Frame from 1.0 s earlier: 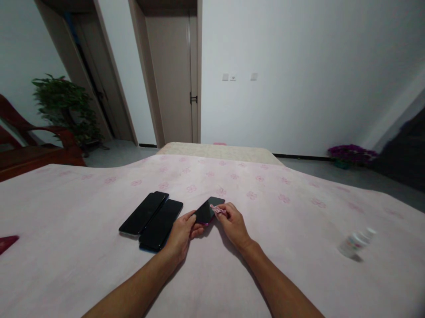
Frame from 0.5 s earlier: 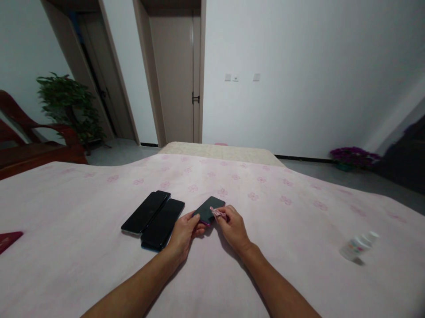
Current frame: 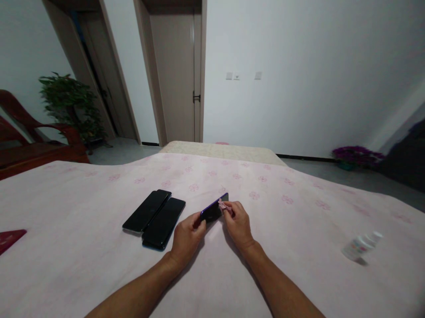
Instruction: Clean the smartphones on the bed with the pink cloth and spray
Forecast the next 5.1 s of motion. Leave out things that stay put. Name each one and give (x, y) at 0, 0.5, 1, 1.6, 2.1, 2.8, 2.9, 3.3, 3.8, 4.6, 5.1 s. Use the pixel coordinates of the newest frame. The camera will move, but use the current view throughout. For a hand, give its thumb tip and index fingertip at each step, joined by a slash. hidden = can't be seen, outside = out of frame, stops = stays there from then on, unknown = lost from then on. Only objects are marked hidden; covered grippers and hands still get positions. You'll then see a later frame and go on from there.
smartphone with purple-pink edges: (212, 210) (208, 216) (207, 211) (209, 210) (207, 210) (207, 208) (207, 207) (206, 208) (206, 210) (201, 209) (214, 217)
small pink cloth: (224, 206) (218, 211) (220, 209) (220, 208) (213, 211) (208, 213) (209, 211) (223, 211) (221, 215) (228, 220) (232, 223)
left hand: (204, 220)/(208, 217) (202, 217)/(205, 214) (198, 212)/(200, 210) (202, 213)/(200, 204) (204, 215)/(200, 204) (202, 217)/(201, 208) (201, 217)/(201, 207) (200, 217)/(202, 209) (199, 218)/(202, 211) (192, 215)/(198, 210) (220, 246)/(225, 249)
right hand: (225, 207)/(221, 205) (224, 213)/(214, 207) (225, 211)/(217, 205) (226, 210)/(217, 203) (220, 217)/(208, 207) (216, 222)/(204, 212) (218, 221)/(206, 211) (225, 212)/(216, 207) (221, 215)/(213, 211) unknown

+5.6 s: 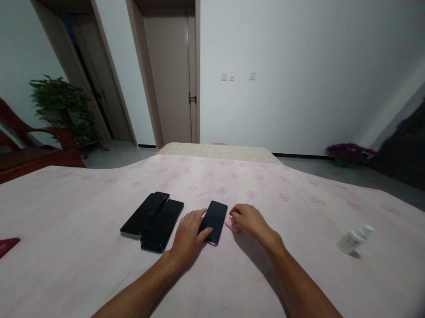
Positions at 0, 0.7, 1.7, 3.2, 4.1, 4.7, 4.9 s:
smartphone with purple-pink edges: (213, 222) (210, 219) (269, 198) (280, 197) stops
small pink cloth: (232, 223) hidden (234, 224) (234, 224) (234, 211) (237, 205) (234, 205)
dark smartphone with white sticker: (163, 223) (163, 223) (163, 223) (163, 223) (164, 222) (177, 215) (198, 221)
left hand: (208, 229)/(209, 213) (206, 235)/(207, 215) (205, 233)/(208, 219) (200, 226)/(206, 219) (171, 229)/(173, 209) (176, 213)/(181, 211) (194, 221)/(200, 219)
right hand: (235, 217)/(232, 221) (218, 226)/(218, 228) (276, 202)/(278, 201) (259, 201)/(256, 198) (231, 214)/(235, 215) (234, 204)/(235, 207) (230, 203)/(231, 205)

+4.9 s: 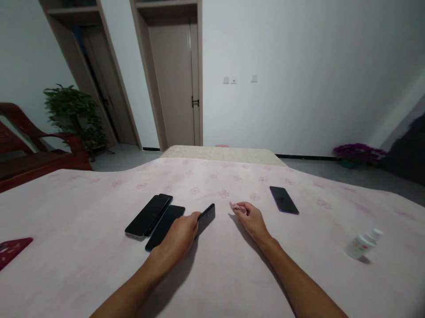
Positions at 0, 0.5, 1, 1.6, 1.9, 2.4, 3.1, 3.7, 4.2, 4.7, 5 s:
small pink cloth: (236, 208) (225, 213) (223, 214) (229, 209) (233, 215) (233, 216) (231, 215) (232, 212) (221, 212) stops
dark smartphone with white sticker: (201, 223) (213, 227) (212, 227) (213, 227) (214, 225) (213, 225) (212, 224) (215, 216) (208, 218) stops
left hand: (197, 223)/(203, 221) (206, 224)/(203, 228) (208, 227)/(204, 231) (206, 226)/(204, 230) (206, 226)/(205, 230) (206, 226)/(204, 230) (207, 228)/(205, 230) (207, 221)/(208, 222) (205, 219)/(206, 218) (202, 217)/(199, 216) (203, 217)/(200, 218)
right hand: (233, 206)/(233, 207) (229, 216)/(219, 208) (228, 219)/(218, 212) (233, 211)/(225, 205) (232, 215)/(226, 219) (232, 218)/(228, 224) (229, 214)/(227, 223) (227, 213)/(228, 217) (226, 215)/(217, 206) (227, 217)/(218, 205) (229, 218)/(219, 204)

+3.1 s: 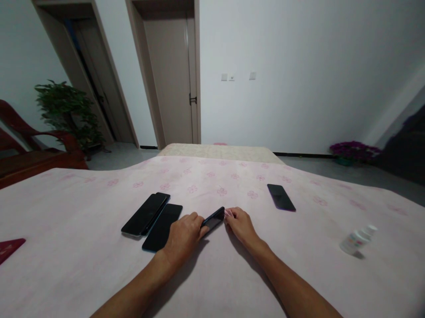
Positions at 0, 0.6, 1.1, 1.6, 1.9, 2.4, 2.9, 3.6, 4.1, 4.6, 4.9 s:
small pink cloth: (228, 213) (229, 210) (218, 210) (218, 209) (219, 210) (215, 214) (222, 211) (219, 214) (238, 202) stops
dark smartphone with white sticker: (210, 223) (212, 215) (205, 216) (203, 214) (204, 215) (210, 217) (212, 218) stops
left hand: (204, 226)/(202, 228) (204, 220)/(206, 221) (203, 217)/(203, 216) (199, 216)/(197, 215) (201, 215)/(198, 216) (201, 222)/(197, 228) (204, 225)/(202, 227) (205, 224)/(209, 214) stops
right hand: (227, 212)/(225, 221) (224, 211)/(225, 215) (224, 214)/(214, 204) (225, 215)/(216, 203) (226, 216)/(216, 202) (223, 220)/(211, 206) (228, 215)/(218, 205) (226, 218)/(216, 207) (239, 205)/(232, 198) unknown

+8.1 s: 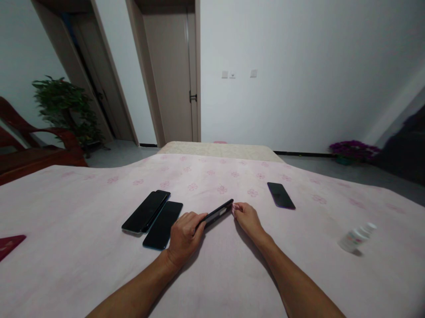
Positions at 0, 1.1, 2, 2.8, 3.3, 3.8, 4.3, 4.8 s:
small pink cloth: (235, 208) (234, 207) (228, 210) (215, 213) (232, 203) (234, 202) (234, 206) (234, 206)
left hand: (205, 221)/(208, 216) (197, 215)/(202, 208) (205, 237)/(203, 226) (206, 227)/(205, 229) (206, 228)/(206, 228) (204, 224)/(205, 225) stops
right hand: (235, 207)/(229, 209) (234, 207)/(229, 207) (230, 213)/(222, 211) (223, 220)/(210, 211) (234, 205)/(227, 200) (233, 204)/(228, 200) (232, 206)/(227, 205) (233, 206)/(227, 204)

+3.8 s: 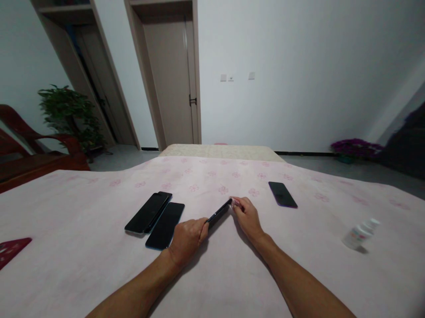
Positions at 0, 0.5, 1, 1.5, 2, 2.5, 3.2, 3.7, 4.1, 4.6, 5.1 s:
small pink cloth: (235, 202) (236, 206) (235, 206) (222, 208) (226, 206) (220, 207) (219, 207) (213, 209) (223, 203) (226, 210) (227, 207)
dark smartphone with white sticker: (216, 216) (217, 217) (216, 218) (214, 219) (214, 222) (207, 216) (208, 216) (202, 219) (208, 214) (208, 209) (205, 205)
left hand: (206, 224)/(207, 226) (205, 223)/(208, 224) (206, 224)/(208, 225) (209, 226)/(211, 224) (209, 234)/(213, 228) (203, 221)/(205, 218) (205, 217)/(204, 212) (205, 218)/(206, 214) (205, 216)/(204, 212) (198, 210)/(196, 208) (194, 204)/(191, 206)
right hand: (235, 204)/(229, 200) (234, 206)/(228, 205) (234, 206)/(229, 204) (229, 214)/(218, 206) (232, 211)/(222, 204) (229, 214)/(216, 203) (229, 215)/(218, 203) (217, 221)/(204, 213) (230, 212)/(217, 202) (229, 212)/(219, 206) (229, 210)/(222, 203)

